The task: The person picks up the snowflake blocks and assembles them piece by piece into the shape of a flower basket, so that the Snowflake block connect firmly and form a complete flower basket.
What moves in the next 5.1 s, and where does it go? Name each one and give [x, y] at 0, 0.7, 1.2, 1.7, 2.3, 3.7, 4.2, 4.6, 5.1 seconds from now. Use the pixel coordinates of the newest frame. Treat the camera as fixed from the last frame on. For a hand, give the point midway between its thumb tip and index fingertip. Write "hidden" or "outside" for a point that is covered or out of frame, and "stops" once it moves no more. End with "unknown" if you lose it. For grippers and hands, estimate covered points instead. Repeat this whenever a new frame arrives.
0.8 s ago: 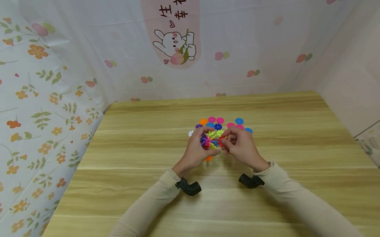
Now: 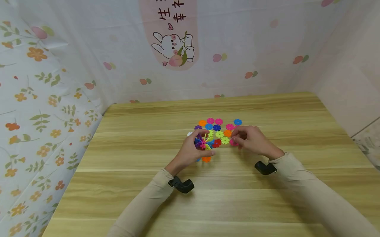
red snowflake block: [217, 143] [219, 149] [219, 148] [219, 148] [221, 150] [202, 151] [204, 152] stops
blue snowflake block: [247, 132] [246, 132] [243, 134] [224, 137] [219, 141] [214, 144] [214, 146] [215, 148] [215, 148]
left hand: [215, 142] [217, 148] [216, 147] [217, 146] [218, 148] [208, 134] [213, 137] stops
right hand: [234, 140] [248, 133] [245, 135] [227, 134] [221, 139] [235, 133] [235, 142] stops

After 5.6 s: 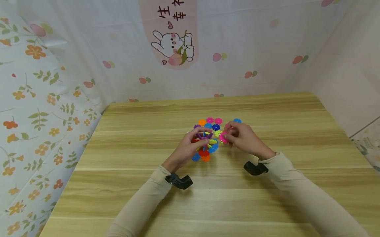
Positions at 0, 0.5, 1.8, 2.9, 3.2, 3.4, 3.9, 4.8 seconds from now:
red snowflake block: [204, 153] [204, 153] [197, 149] [196, 151] [196, 152] [196, 151] [193, 150] [193, 148]
blue snowflake block: [214, 147] [214, 147] [205, 149] [205, 152] [205, 153] [205, 153] [202, 151] [202, 150]
pink snowflake block: [224, 138] [219, 140] [214, 143] [214, 147] [215, 148] [215, 147] [212, 146] [211, 144]
blue snowflake block: hidden hidden hidden [235, 133] [235, 133] [236, 134] [230, 130] [216, 133]
left hand: [212, 135] [212, 135] [205, 129] [210, 134] [210, 134] [210, 134] [208, 132] [207, 131]
right hand: [226, 136] [222, 138] [218, 133] [237, 132] [239, 131] [239, 133] [233, 132] [218, 132]

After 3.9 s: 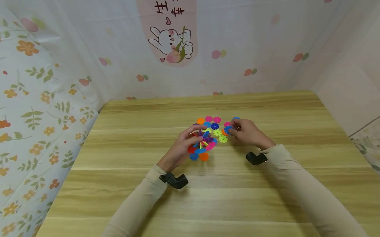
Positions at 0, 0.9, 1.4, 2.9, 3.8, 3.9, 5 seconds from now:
red snowflake block: [192, 149] [192, 148] [193, 150] [190, 137] stops
pink snowflake block: [211, 145] [210, 144] [211, 145] [205, 148] stops
blue snowflake block: [229, 130] [215, 133] [214, 136] [214, 141] [212, 143] stops
pink snowflake block: [241, 129] [241, 129] [241, 129] hidden [239, 132] [233, 135] [215, 135]
right hand: [232, 131] [217, 132] [217, 135] [230, 125] [241, 133] [236, 136] [218, 135]

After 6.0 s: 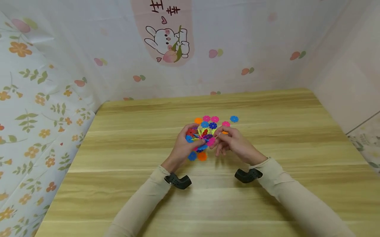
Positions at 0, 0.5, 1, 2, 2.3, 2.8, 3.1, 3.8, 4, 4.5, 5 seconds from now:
blue snowflake block: [189, 139] [186, 135] [188, 136] [188, 135] [187, 136] [186, 135] [187, 135] [189, 136] [188, 136] [182, 134] [183, 134]
pink snowflake block: [197, 149] hidden hidden [192, 150] [191, 147] [190, 146] hidden hidden hidden [186, 146] [186, 146]
blue snowflake block: [202, 149] [198, 146] [200, 147] [199, 149] [199, 149] [198, 147] [198, 147] [203, 148] [201, 148] [193, 148] [193, 149]
pink snowflake block: [211, 142] [208, 142] [210, 143] [209, 146] [208, 146] [208, 143] [209, 143] [212, 144] [212, 145] [203, 146] [203, 147]
yellow-green snowflake block: [221, 138] [221, 138] [220, 139] [221, 141] [218, 135] [215, 132] [213, 133] [213, 134] [213, 135] [208, 136] [209, 137]
right hand: [219, 134] [225, 138] [222, 140] [223, 141] [222, 136] [218, 130] [216, 131] [215, 133] [214, 134] [215, 142] [212, 142]

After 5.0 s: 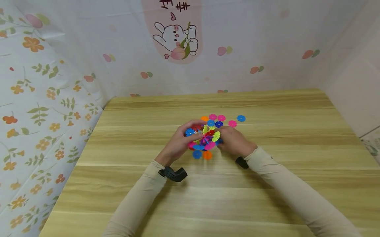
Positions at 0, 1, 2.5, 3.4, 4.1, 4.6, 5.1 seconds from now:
multicolored snowflake block assembly: [203, 138] [205, 140] [197, 139] [197, 139] [205, 144] [207, 147] [209, 149]
blue snowflake block: [189, 132] [193, 134] [184, 132] [184, 132] [193, 136] [196, 138] [198, 139]
blue snowflake block: [199, 147] [200, 150] [192, 149] [191, 148] [197, 154] [197, 157] [199, 158]
pink snowflake block: [210, 146] [212, 150] [203, 149] [202, 149] [208, 156] [208, 161] [208, 165]
yellow-green snowflake block: [216, 136] [219, 140] [208, 141] [208, 141] [216, 149] [217, 156] [218, 159]
blue snowflake block: [218, 141] [218, 127] [208, 131] [208, 130] [218, 139] [220, 146] [222, 149]
orange snowflake block: [207, 155] [207, 155] [207, 155] [219, 153] [217, 130] [215, 137] [216, 138]
left hand: [206, 129] [210, 130] [202, 128] [202, 129] [211, 132] [214, 134] [215, 134]
right hand: [218, 141] [221, 127] [214, 143] [221, 153] [219, 129] [215, 135] [215, 136]

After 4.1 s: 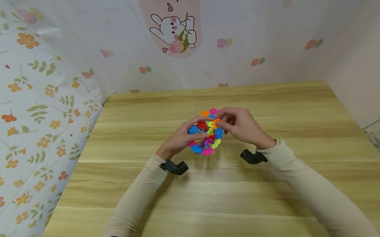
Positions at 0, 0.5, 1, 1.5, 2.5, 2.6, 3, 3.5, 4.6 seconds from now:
pink snowflake block: [208, 151] [209, 156] [209, 159] [210, 153] hidden hidden hidden hidden hidden
yellow-green snowflake block: [216, 143] [218, 150] [219, 153] [219, 147] [216, 139] [216, 140] [218, 141] [219, 139] [220, 138]
blue snowflake block: [218, 133] [221, 140] [222, 143] [223, 137] [213, 146] [212, 148] [214, 149] [215, 147] [215, 146]
orange snowflake block: [217, 124] [215, 131] [216, 133] [217, 128] [203, 149] stops
blue snowflake block: [242, 111] [242, 111] [242, 111] [242, 111] [242, 111] [241, 112] [240, 114] [245, 116] [218, 122]
right hand: [219, 123] [216, 129] [216, 131] [221, 126] [232, 128] [237, 121] [244, 115] [248, 116] [221, 120]

